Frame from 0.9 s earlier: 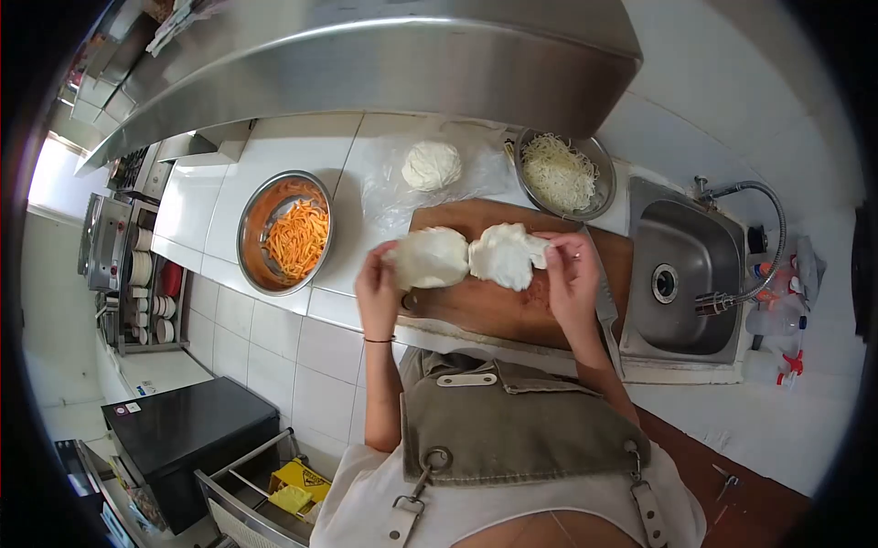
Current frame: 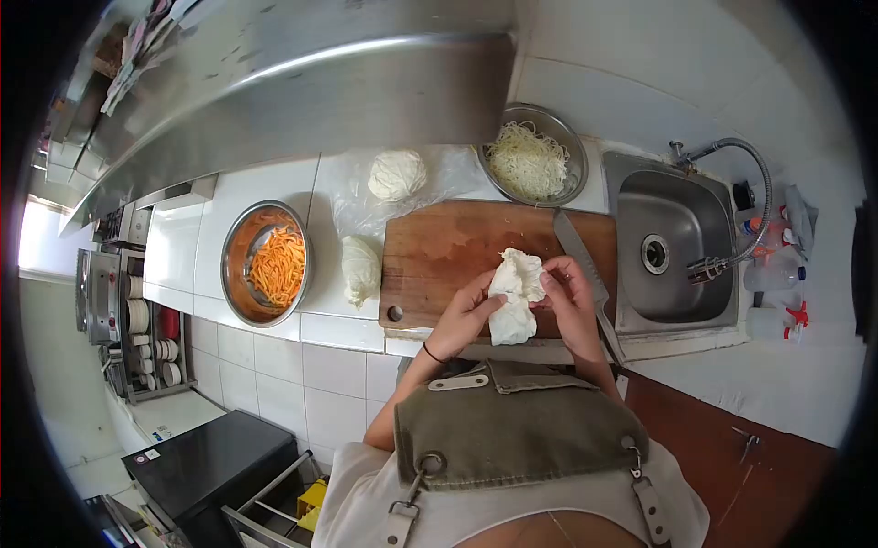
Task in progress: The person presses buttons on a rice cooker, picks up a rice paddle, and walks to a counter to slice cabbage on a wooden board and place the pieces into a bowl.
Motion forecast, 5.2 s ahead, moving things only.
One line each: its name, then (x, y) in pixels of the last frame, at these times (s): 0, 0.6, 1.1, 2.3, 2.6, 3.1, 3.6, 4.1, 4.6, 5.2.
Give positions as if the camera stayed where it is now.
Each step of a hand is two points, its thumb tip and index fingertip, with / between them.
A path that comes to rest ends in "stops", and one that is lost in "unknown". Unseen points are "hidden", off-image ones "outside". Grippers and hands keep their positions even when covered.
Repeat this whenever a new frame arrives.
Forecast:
large kitchen knife: (587, 271) (587, 271) (587, 271) (587, 271) (587, 271) (588, 272) (587, 285) (562, 302) (555, 302) (547, 289)
left hand: (504, 294)/(512, 271) (497, 295)/(505, 257) (498, 309)/(517, 275) (498, 294)/(495, 275) (505, 298)/(518, 281) (516, 297)/(527, 287) (521, 291)/(532, 279) stops
right hand: (543, 275)/(541, 269) (525, 293)/(543, 270) (527, 296)/(526, 281) (518, 295)/(525, 276) (519, 293)/(527, 276) (594, 324)/(606, 292) (583, 341)/(590, 308) (572, 354)/(573, 328) (560, 360)/(570, 326) (555, 348)/(557, 309)

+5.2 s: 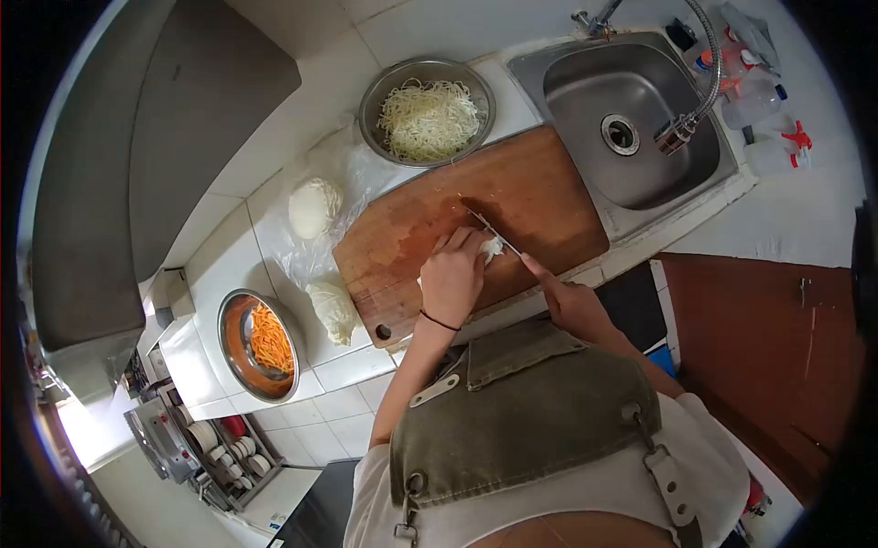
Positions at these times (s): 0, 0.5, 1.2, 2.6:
right hand: (549, 292)/(530, 254) (560, 308)/(545, 267) (537, 289)/(520, 246) (548, 294)/(527, 258)

